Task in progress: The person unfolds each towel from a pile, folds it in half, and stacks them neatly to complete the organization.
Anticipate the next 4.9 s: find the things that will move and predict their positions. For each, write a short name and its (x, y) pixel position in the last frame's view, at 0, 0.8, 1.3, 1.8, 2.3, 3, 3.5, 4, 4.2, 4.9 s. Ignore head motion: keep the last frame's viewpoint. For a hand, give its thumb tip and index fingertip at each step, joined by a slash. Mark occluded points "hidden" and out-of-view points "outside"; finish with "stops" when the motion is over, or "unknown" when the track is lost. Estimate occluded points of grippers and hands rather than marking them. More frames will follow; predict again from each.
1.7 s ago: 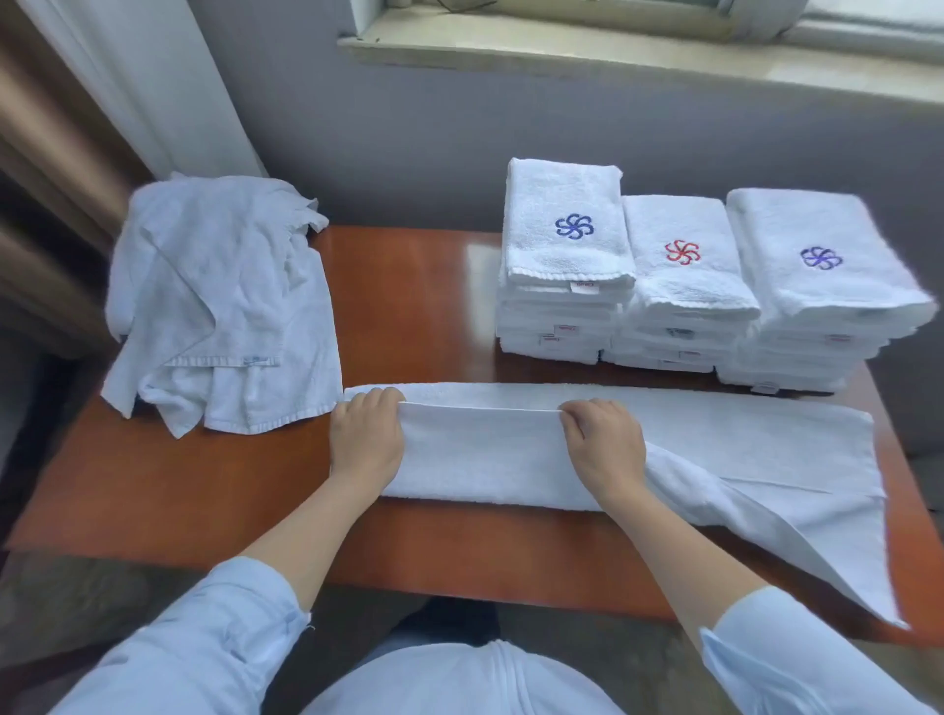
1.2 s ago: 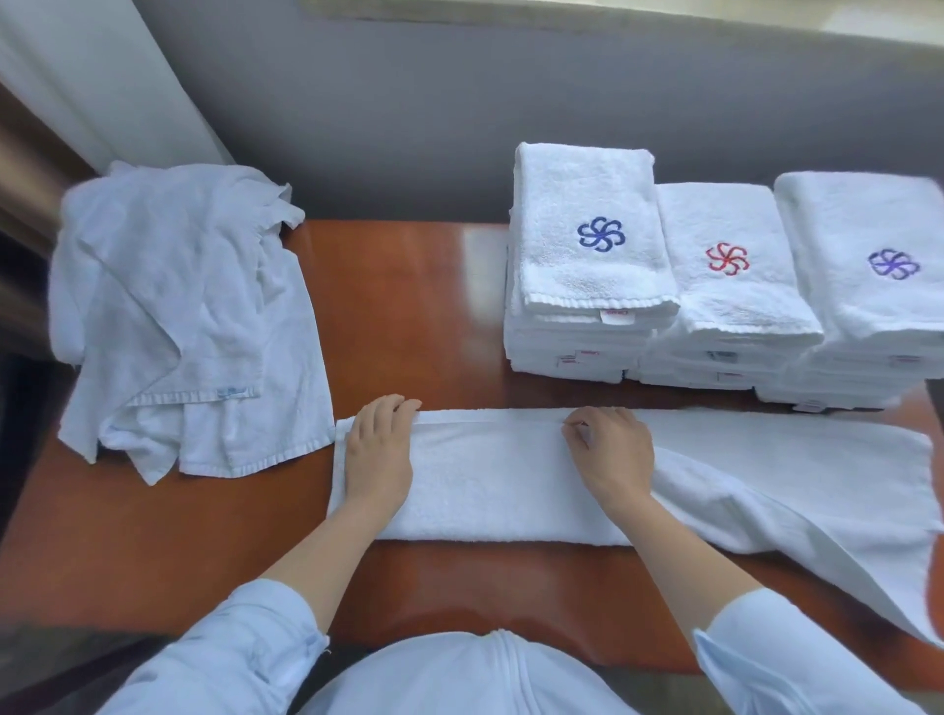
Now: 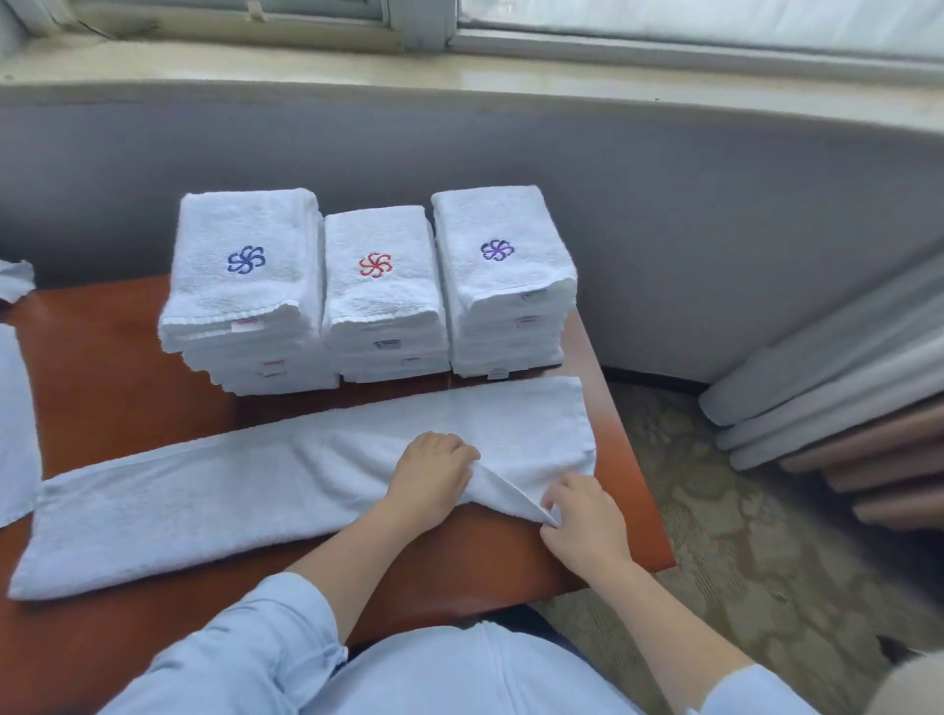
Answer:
white towel with red flower emblem: (332, 479) (353, 463) (353, 460) (353, 473) (302, 478) (297, 476) (265, 474) (353, 460) (399, 448) (440, 440)
left hand: (467, 458)/(477, 444) (480, 391)/(481, 392) (449, 425)/(442, 395) (243, 507)/(231, 473) (60, 541)/(47, 497) (73, 535)/(63, 521) (70, 497)/(90, 472) (220, 443)/(246, 412) (275, 452)/(288, 415) (354, 504)/(312, 423)
right hand: (549, 522)/(545, 512) (585, 380)/(581, 378) (512, 429)/(497, 400) (335, 475)/(320, 429) (150, 516)/(146, 463) (147, 543)/(134, 480) (51, 465)/(76, 482) (283, 442)/(272, 433) (340, 443)/(331, 442) (372, 504)/(358, 412)

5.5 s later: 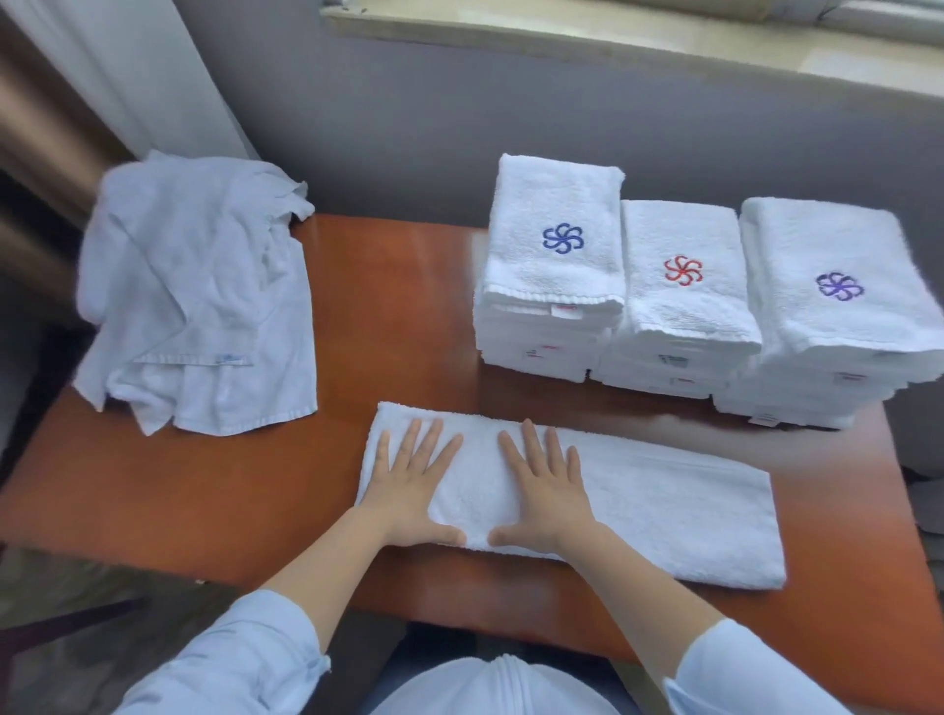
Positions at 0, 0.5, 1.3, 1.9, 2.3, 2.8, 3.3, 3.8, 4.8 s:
white towel with red flower emblem: (583, 498) (541, 493) (551, 497) (568, 504) (570, 506) (488, 505) (427, 478) (433, 477) (442, 492)
left hand: (468, 534)/(455, 432) (504, 531)/(511, 447) (692, 552)/(682, 497) (709, 550)/(701, 496) (766, 517)/(709, 478) (501, 459)/(516, 453) (356, 457)/(367, 439) (421, 470)/(441, 430) (419, 506)/(409, 426)
right hand: (489, 534)/(506, 430) (540, 518)/(566, 454) (741, 520)/(754, 467) (731, 501)/(734, 493) (738, 454)/(705, 477) (582, 409)/(555, 413) (439, 462)/(428, 429) (459, 474)/(469, 428) (472, 523)/(478, 441)

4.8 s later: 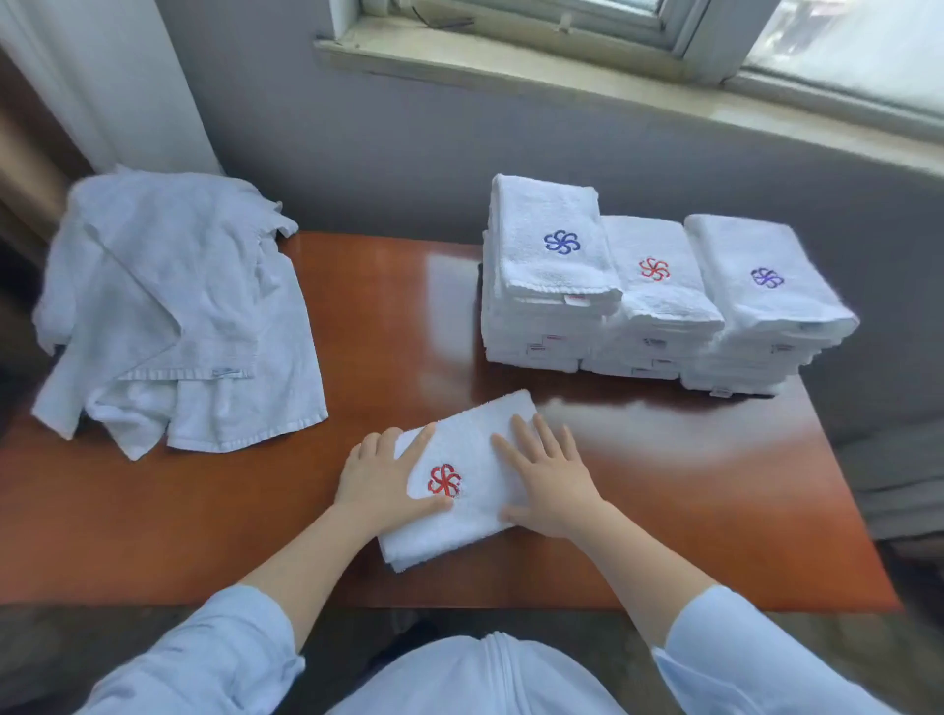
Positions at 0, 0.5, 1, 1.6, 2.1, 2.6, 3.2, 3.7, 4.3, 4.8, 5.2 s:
white towel with red flower emblem: (469, 479) (520, 529) (565, 612) (738, 495) (767, 261) (694, 244) (668, 259) stops
left hand: (449, 494)/(427, 421) (483, 574)/(455, 501) (513, 669)/(503, 562) (678, 559)/(688, 429) (720, 297)/(739, 209) (656, 265)/(656, 207) (635, 285)/(630, 228) (656, 285)/(646, 249) (550, 458)/(524, 388) (265, 522)/(233, 441) (64, 458)/(60, 395)
right hand: (499, 505)/(496, 429) (545, 553)/(561, 498) (615, 629)/(603, 532) (828, 558)/(795, 435) (834, 299)/(818, 215) (752, 261)/(729, 205) (714, 282)/(695, 236) (730, 285)/(714, 257) (618, 430)/(580, 369) (369, 447)/(318, 382) (195, 403)/(169, 340)

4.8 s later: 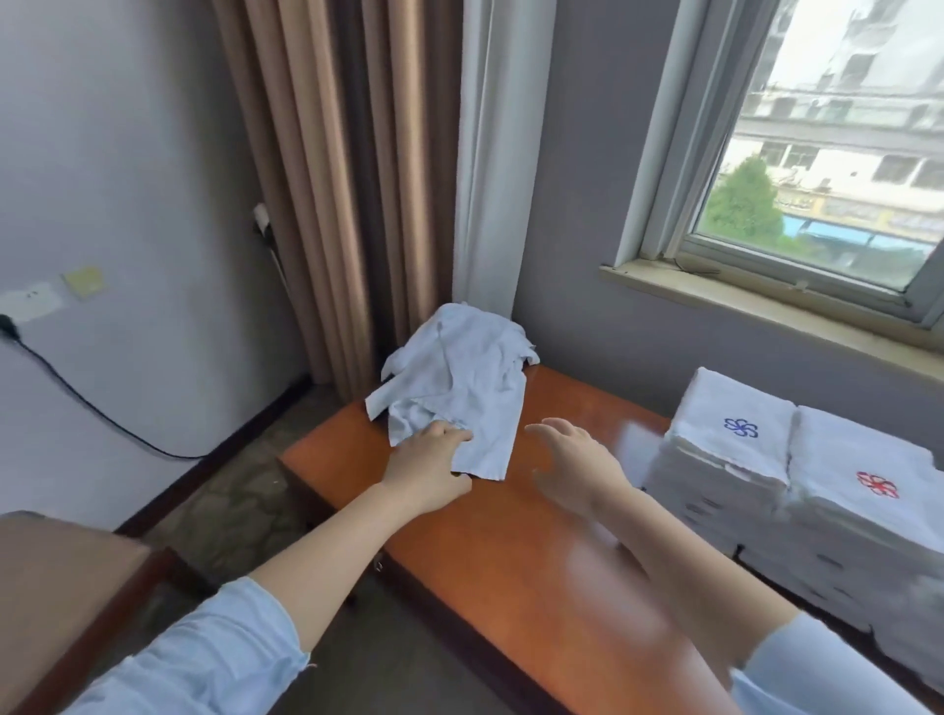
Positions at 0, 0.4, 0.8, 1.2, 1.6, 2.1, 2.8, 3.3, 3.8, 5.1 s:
white towel with red flower emblem: (457, 376) (457, 376) (457, 376) (457, 376) (460, 379) (495, 411) (497, 550) (512, 546) (515, 549) (687, 655)
left hand: (468, 475)/(473, 429) (397, 408)/(408, 382) (420, 385)/(428, 367) (461, 388)/(449, 378) (452, 372)/(441, 375) (452, 414)/(453, 412) (498, 520)/(500, 496) (534, 462)/(521, 437) (532, 472)/(523, 475) outside
right hand: (538, 469)/(527, 421) (457, 412)/(461, 378) (469, 371)/(469, 346) (480, 372)/(473, 349) (481, 354)/(479, 354) (494, 437)/(495, 439) (529, 583)/(526, 588) (568, 504)/(577, 486) (564, 506)/(575, 496) outside

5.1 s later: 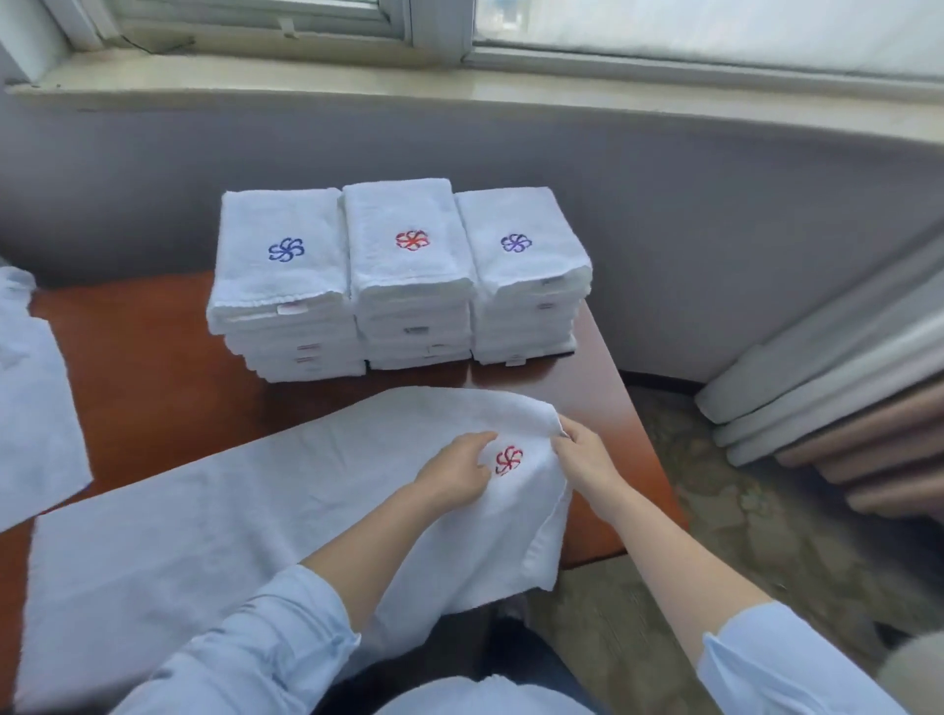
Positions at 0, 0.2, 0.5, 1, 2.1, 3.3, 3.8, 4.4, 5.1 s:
white towel with red flower emblem: (310, 531) (371, 512) (394, 512) (394, 512) (374, 526) (427, 387) (441, 446) (458, 470) (458, 470)
left hand: (475, 463)/(491, 427) (507, 468)/(504, 428) (501, 479)/(504, 426) (394, 495)/(392, 458) (291, 440)/(300, 444) (346, 419)/(353, 419) (439, 473)/(443, 463) (492, 494)/(504, 480) (228, 461)/(221, 436)
right hand: (556, 445)/(524, 415) (592, 442)/(589, 414) (568, 425)/(559, 399) (510, 440)/(479, 414) (493, 385)/(485, 387) (557, 359)/(548, 350) (579, 440)/(562, 438) (578, 456)/(574, 454) (328, 418)/(313, 396)

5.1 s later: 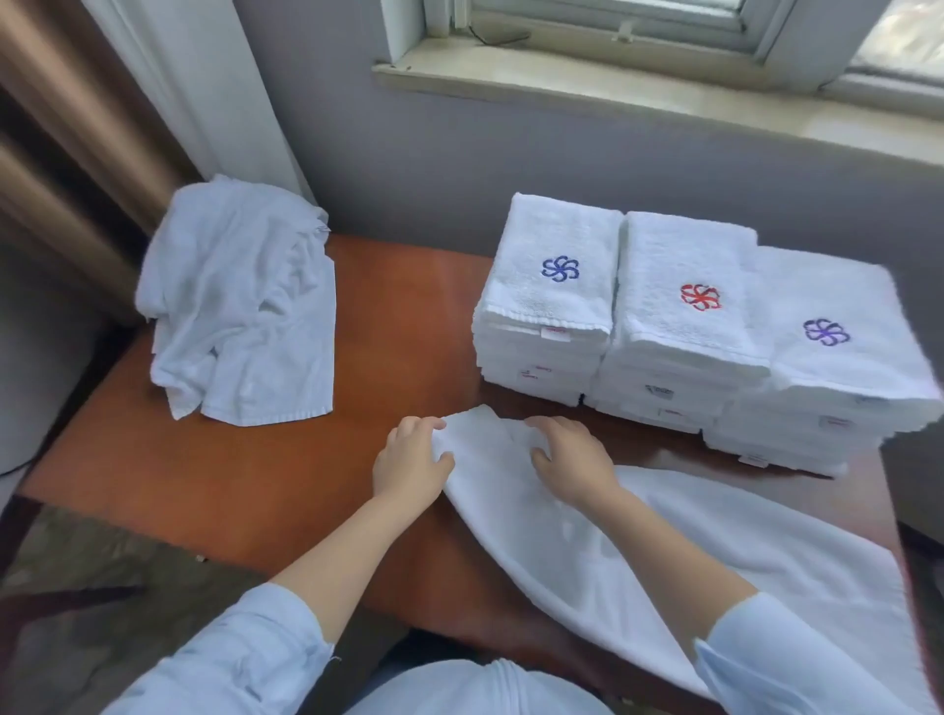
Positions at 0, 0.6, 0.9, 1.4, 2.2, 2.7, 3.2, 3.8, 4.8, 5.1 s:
white towel with red flower emblem: (649, 560) (633, 568) (644, 577) (634, 634) (484, 534) (527, 505) (527, 505) (544, 520) (537, 592) (532, 593)
left hand: (444, 450)/(442, 421) (437, 457)/(437, 448) (440, 463)/(443, 457) (418, 504)/(431, 477) (311, 492)/(299, 462) (359, 461)/(372, 431) (356, 436)/(375, 416) (430, 420)/(446, 399) (349, 524)/(373, 495) (360, 583)/(387, 505)
right hand: (541, 448)/(530, 416) (492, 454)/(510, 463) (506, 468)/(498, 465) (539, 527)/(536, 512) (405, 371)/(389, 376) (432, 453)/(416, 447) (452, 440)/(439, 425) (523, 446)/(520, 422) (485, 593)/(473, 562) (478, 636)/(473, 585)

